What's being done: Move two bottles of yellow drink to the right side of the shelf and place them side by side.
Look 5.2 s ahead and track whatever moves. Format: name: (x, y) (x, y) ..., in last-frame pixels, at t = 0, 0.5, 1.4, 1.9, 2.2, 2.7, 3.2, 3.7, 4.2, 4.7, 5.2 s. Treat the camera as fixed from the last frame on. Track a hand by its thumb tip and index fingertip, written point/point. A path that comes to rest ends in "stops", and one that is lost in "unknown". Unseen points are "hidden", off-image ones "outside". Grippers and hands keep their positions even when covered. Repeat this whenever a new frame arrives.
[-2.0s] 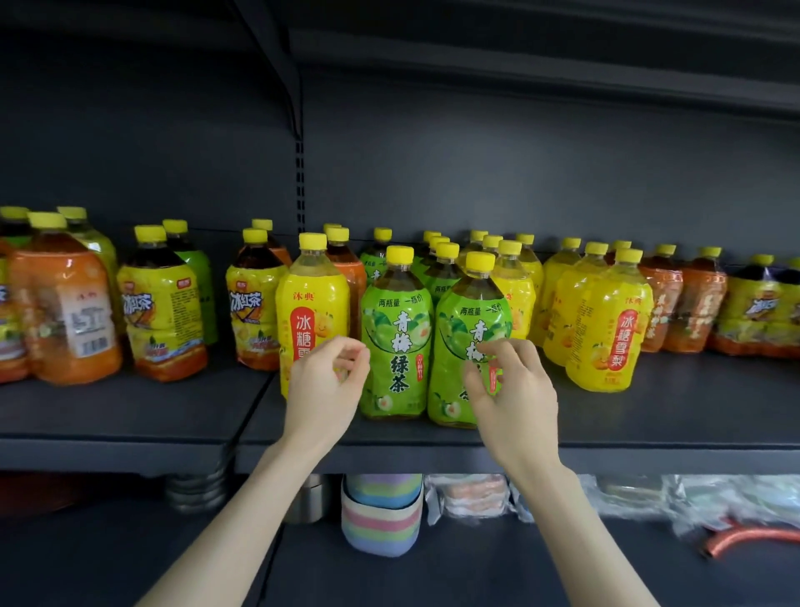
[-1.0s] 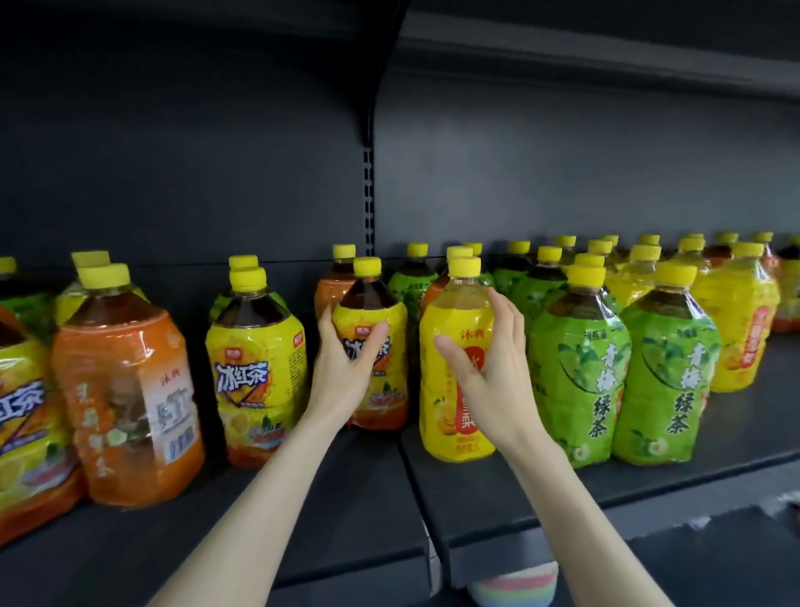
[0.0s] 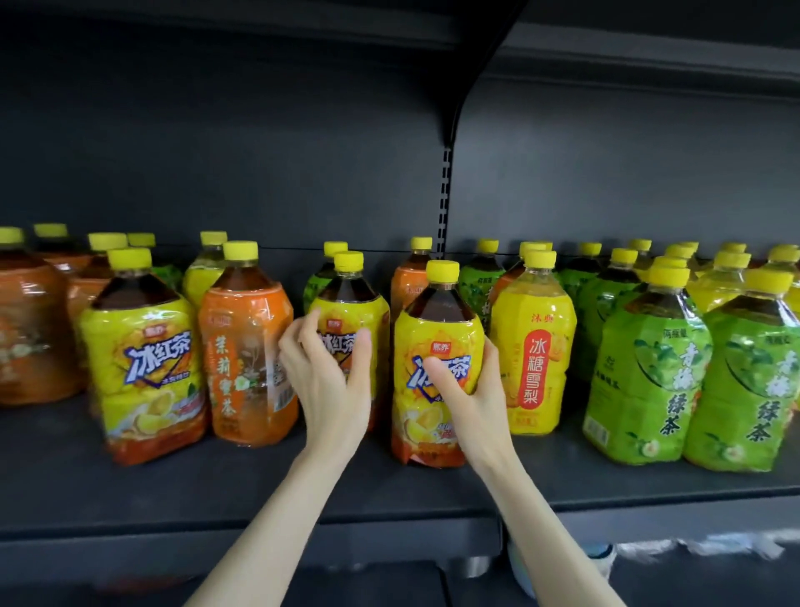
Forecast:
yellow-labelled iced black tea bottle: (438, 369) (443, 364) outside outside outside outside outside outside outside outside outside
yellow-labelled iced black tea bottle: (349, 340) (361, 347) (765, 496) outside outside outside outside outside outside outside outside
left hand: (364, 328)/(324, 307) (379, 339)/(328, 317) outside outside outside outside outside outside outside outside outside
right hand: (423, 364)/(458, 326) (433, 360)/(457, 335) outside unknown

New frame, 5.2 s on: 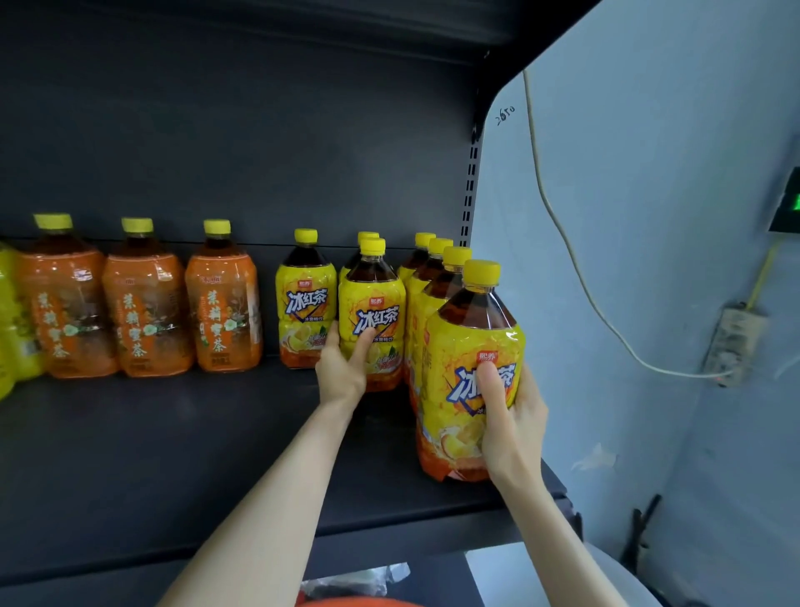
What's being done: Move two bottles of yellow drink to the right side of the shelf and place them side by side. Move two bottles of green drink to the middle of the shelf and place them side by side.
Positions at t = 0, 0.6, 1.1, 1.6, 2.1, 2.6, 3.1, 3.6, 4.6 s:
yellow-labelled iced black tea bottle: (471, 375) (463, 377) (384, 365) (379, 344) (378, 340) (382, 338) (382, 338) (382, 338) hidden
yellow-labelled iced black tea bottle: (372, 318) (356, 290) (356, 290) (356, 290) (356, 290) (356, 290) (356, 290) (356, 290) hidden
left hand: (371, 325)/(343, 318) (368, 345)/(366, 340) (397, 351)/(356, 320) (392, 335)/(354, 308) (392, 337)/(356, 318) (299, 366)/(293, 347) unknown
right hand: (478, 358)/(471, 358) (476, 369)/(488, 359) (450, 351)/(447, 334) (430, 352)/(467, 313) (424, 350)/(479, 311) (396, 351)/(404, 331) outside outside outside

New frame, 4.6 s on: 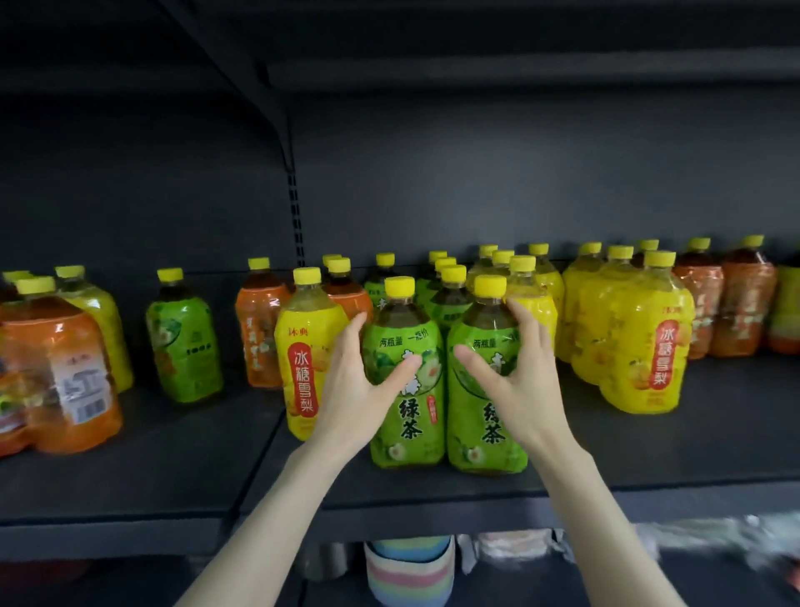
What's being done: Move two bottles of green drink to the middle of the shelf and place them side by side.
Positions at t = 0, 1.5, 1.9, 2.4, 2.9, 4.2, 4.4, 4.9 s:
green plum tea bottle: (404, 375) (385, 341) (390, 335) (388, 328) (388, 330) (369, 300) stops
green plum tea bottle: (488, 378) (477, 378) (477, 377) (473, 377) (474, 377) (390, 353) stops
left hand: (421, 356)/(369, 302) (400, 333)/(355, 311) (398, 327)/(357, 308) (397, 318)/(359, 306) (398, 317)/(355, 303) (405, 344)/(365, 316) stops
right hand: (453, 348)/(503, 293) (450, 357)/(506, 310) (447, 354)/(505, 311) (445, 353)/(505, 313) (447, 355)/(504, 315) (435, 328)/(462, 284) stops

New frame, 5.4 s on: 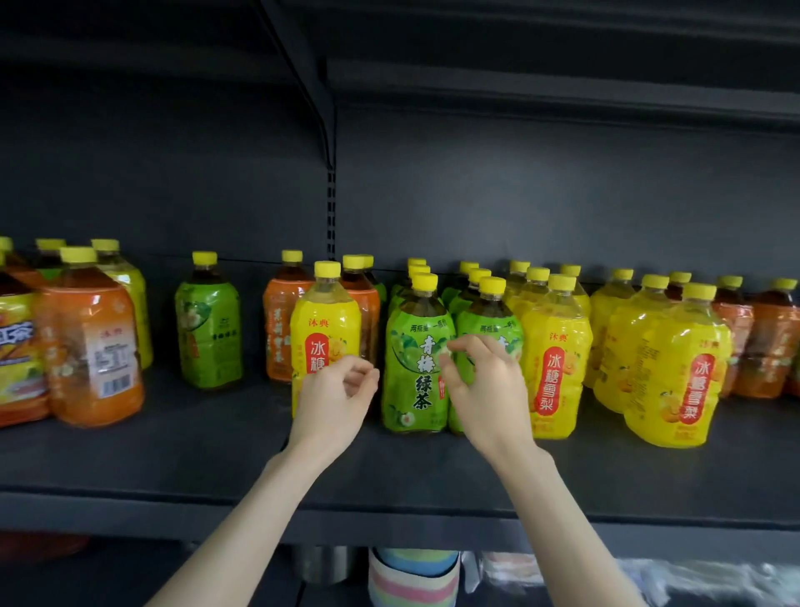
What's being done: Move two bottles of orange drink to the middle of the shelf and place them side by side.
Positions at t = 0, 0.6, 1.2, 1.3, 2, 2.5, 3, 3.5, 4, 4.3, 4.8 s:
yellow pear drink bottle: (325, 342) (314, 348) (243, 338) (236, 336) (222, 332) stops
orange jasmine honey tea bottle: (360, 313) (360, 313) (360, 313) (360, 313) (327, 338) (342, 339) (349, 339) (339, 356) (322, 377) (323, 376) (424, 401)
orange jasmine honey tea bottle: (288, 318) (288, 318) (288, 318) (288, 318) (288, 318) (292, 317) (315, 325) (288, 339) (250, 368) (263, 366) (322, 363)
left hand: (374, 371)/(377, 372) (271, 349)/(273, 341) (241, 348)/(223, 293) (241, 346)/(211, 292) (234, 339)/(180, 296) (277, 267)/(260, 246) (316, 270)/(302, 264) (277, 272)/(272, 278) (233, 300)/(233, 278) (231, 357)/(234, 333) (263, 351)/(284, 324)
right hand: (445, 352)/(448, 345) (295, 318)/(339, 278) (249, 306)/(279, 283) (288, 308)/(324, 284) (279, 320)/(341, 282) (296, 316)/(355, 280) (313, 320)/(366, 285) (291, 333)/(366, 300) (255, 361)/(338, 318) (263, 358)/(313, 355) (363, 372)/(406, 364)

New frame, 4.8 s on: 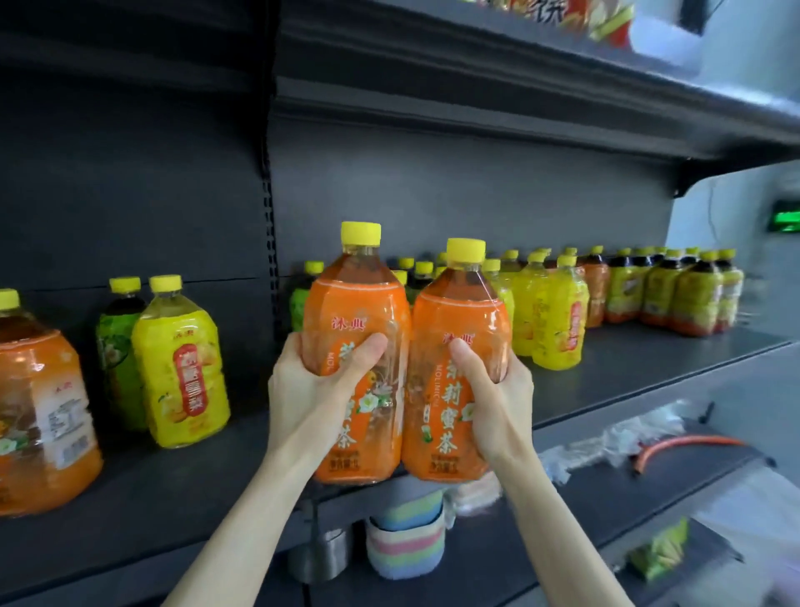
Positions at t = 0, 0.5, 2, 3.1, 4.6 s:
orange jasmine honey tea bottle: (456, 364) outside (693, 296) (685, 295) (655, 298)
orange jasmine honey tea bottle: (356, 358) outside (664, 292) (635, 289) (623, 277)
left hand: (378, 344)/(343, 327) outside/(719, 361) (646, 288)/(615, 284) (630, 283)/(598, 283) (666, 280)/(642, 266)
right hand: (449, 344)/(451, 338) outside (699, 287)/(672, 289) (690, 287)/(675, 284) (667, 311)/(641, 290)

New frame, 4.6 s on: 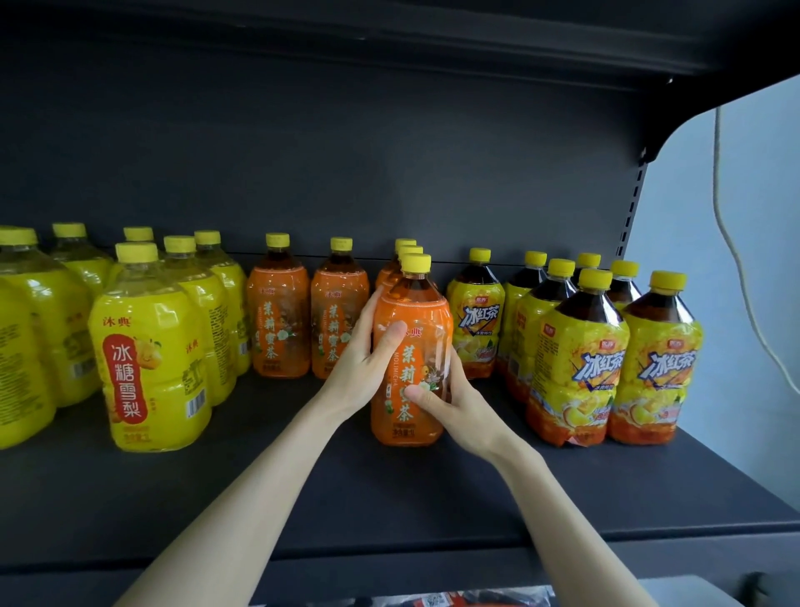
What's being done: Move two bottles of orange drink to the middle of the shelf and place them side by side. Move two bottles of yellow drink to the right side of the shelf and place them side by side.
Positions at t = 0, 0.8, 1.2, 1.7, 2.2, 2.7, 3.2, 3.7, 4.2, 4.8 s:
left hand: (402, 322)/(391, 284) (118, 305)/(149, 288) outside outside outside outside outside outside outside outside
right hand: (403, 386)/(437, 332) (246, 310)/(273, 287) outside outside outside outside outside outside outside outside

